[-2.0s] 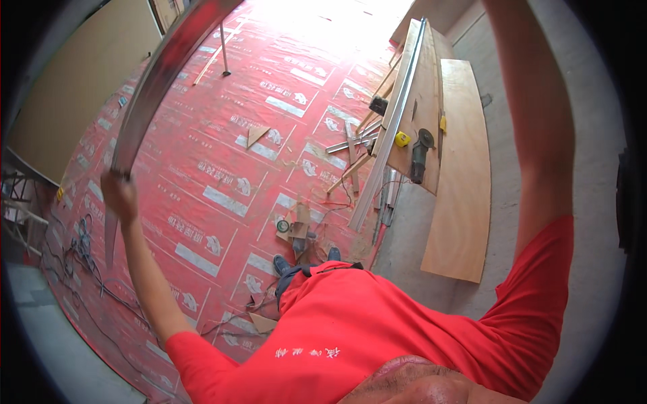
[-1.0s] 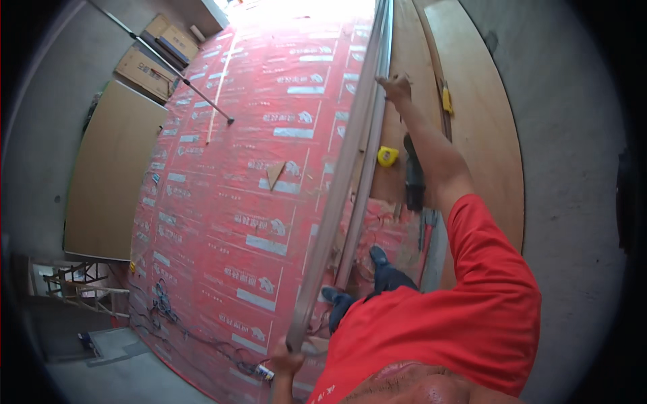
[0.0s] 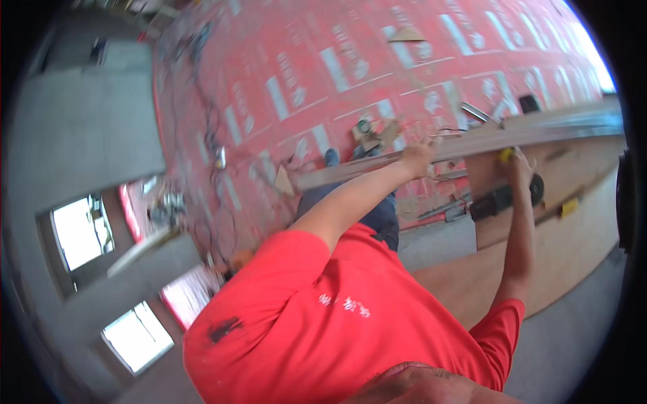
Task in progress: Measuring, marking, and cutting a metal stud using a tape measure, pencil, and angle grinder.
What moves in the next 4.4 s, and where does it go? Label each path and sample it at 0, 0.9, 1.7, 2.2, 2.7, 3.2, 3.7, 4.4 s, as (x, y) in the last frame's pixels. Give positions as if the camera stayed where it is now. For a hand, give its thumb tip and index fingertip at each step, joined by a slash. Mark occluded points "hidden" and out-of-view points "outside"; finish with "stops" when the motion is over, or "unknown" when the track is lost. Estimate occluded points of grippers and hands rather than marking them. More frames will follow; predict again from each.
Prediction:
long silver metal stud: (460, 144) (419, 137) stops
yellow tape measure: (508, 157) (452, 84) (164, 44) (136, 43) (128, 31) (120, 33) (109, 38) (108, 40)
left hand: (429, 168)/(435, 139) (320, 182)/(326, 161) (171, 53)/(175, 47) (141, 49)/(143, 51) (130, 33)/(131, 36) (117, 39)/(119, 42) (97, 57)/(100, 57) (97, 62)/(99, 61)
right hand: (503, 159)/(514, 144) (480, 96)/(478, 85) (167, 42)/(174, 43) (136, 40)/(141, 41) (133, 23)/(135, 24) (124, 36)/(126, 37) (116, 38)/(119, 37) (110, 42)/(112, 41)

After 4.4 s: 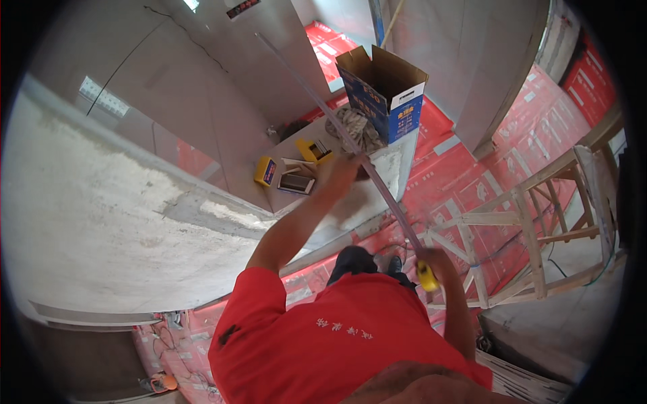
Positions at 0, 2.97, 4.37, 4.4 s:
yellow tape measure: (427, 276) outside outside outside
left hand: (356, 154)/(358, 157) outside outside outside
right hand: (420, 257)/(419, 267) outside outside outside

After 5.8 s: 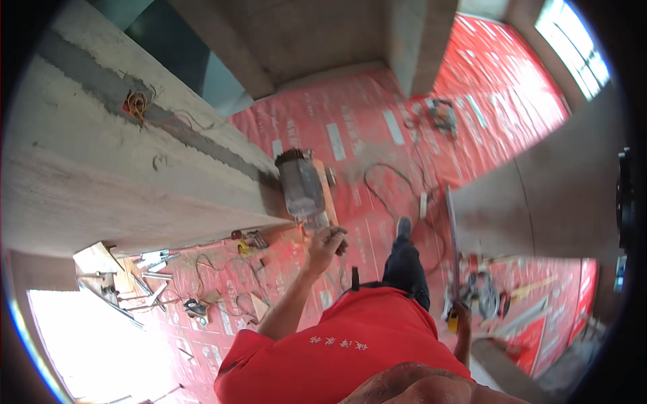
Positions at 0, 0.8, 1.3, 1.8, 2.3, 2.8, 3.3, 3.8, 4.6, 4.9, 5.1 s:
yellow tape measure: (453, 321) (335, 71) (240, 72) (177, 83) (134, 102) (124, 104) (135, 94) hidden hidden hidden hidden
left hand: (343, 235)/(348, 234) (268, 94)/(271, 96) (212, 93)/(215, 93) (169, 112)/(171, 112) (127, 108)/(130, 108) (118, 108)/(121, 108) (129, 92)/(131, 95) (133, 87)/(136, 88) (172, 73)/(176, 74) (204, 47)/(208, 48) (213, 38)/(218, 39)
right hand: (457, 304)/(454, 311) (327, 71)/(325, 72) (230, 68)/(231, 69) (168, 85)/(172, 86) (132, 107)/(135, 110) (120, 107)/(123, 111) (131, 92)/(135, 94) (153, 126)/(155, 129) (198, 115)/(202, 119) (230, 61)/(235, 63) (240, 48)/(245, 50)

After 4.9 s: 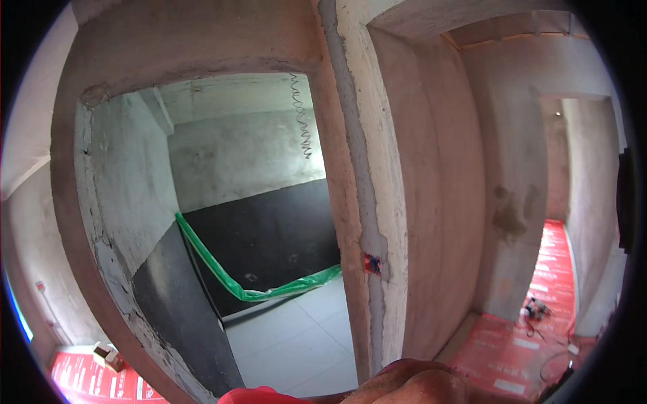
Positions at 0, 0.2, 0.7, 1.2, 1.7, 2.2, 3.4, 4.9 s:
yellow tape measure: hidden hidden hidden (510, 384) (569, 341) hidden hidden hidden
left hand: (390, 376)/(392, 376) (403, 357)/(404, 358) (406, 344)/(406, 347) (493, 355)/(490, 368) (561, 312)/(557, 323) (604, 274)/(605, 276) unknown
right hand: (416, 385)/(419, 385) (426, 364)/(426, 364) (426, 343)/(423, 346) (500, 373)/(498, 382) (563, 339)/(560, 347) unknown

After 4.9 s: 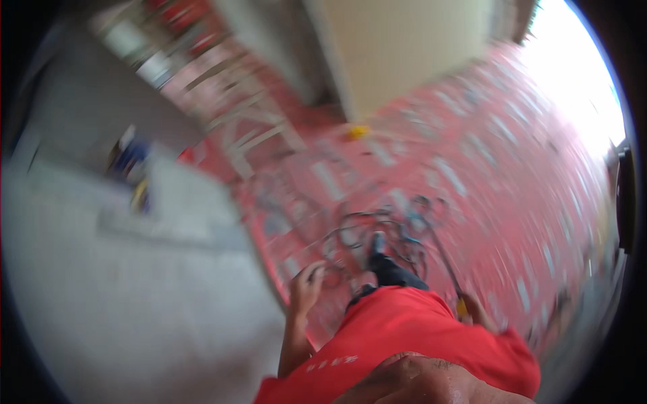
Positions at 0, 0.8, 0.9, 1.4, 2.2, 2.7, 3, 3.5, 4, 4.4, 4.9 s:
yellow tape measure: (462, 308) (445, 254) (439, 274) (471, 301) (528, 353) (530, 392) hidden hidden hidden hidden hidden
left hand: (319, 271)/(321, 267) (373, 104)/(377, 106) (395, 99)/(398, 101) (537, 169)/(536, 172) (600, 285)/(598, 287) (593, 326)/(593, 324) (594, 322)/(597, 311) (594, 318)/(594, 310) unknown
right hand: (456, 296)/(452, 303) (459, 242)/(451, 244) (456, 267)/(448, 266) (482, 306)/(476, 302) (528, 359)/(528, 355) (530, 395)/(531, 392) unknown

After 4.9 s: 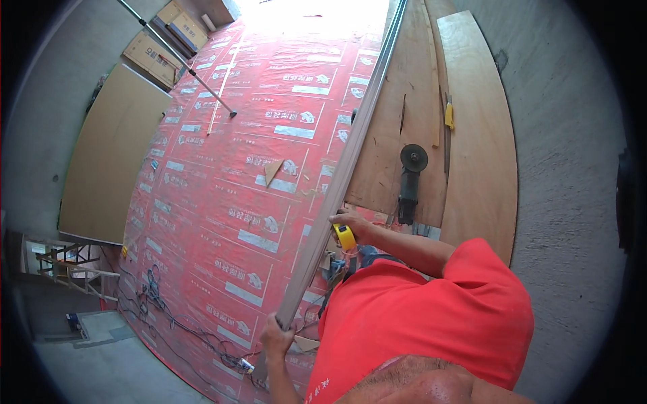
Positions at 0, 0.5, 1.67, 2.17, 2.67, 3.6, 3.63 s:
long silver metal stud: (329, 212) (334, 204) (317, 211) (287, 308) (317, 248) (341, 258) (342, 259)
yellow tape measure: (344, 236) (351, 214) (358, 167) (336, 170) (336, 116) (356, 159) (353, 157)
left hand: (291, 326)/(277, 316) (322, 252)/(308, 241) (274, 353)/(276, 352) (289, 302)/(276, 294) (308, 387)/(311, 374) (302, 367)/(303, 376) (302, 370)/(303, 379)
right hand: (329, 220)/(330, 218) (336, 197)/(342, 205) (348, 141)/(346, 155) (327, 162)/(320, 167) (303, 96)/(304, 114) (351, 137)/(354, 141) (349, 139)/(353, 141)

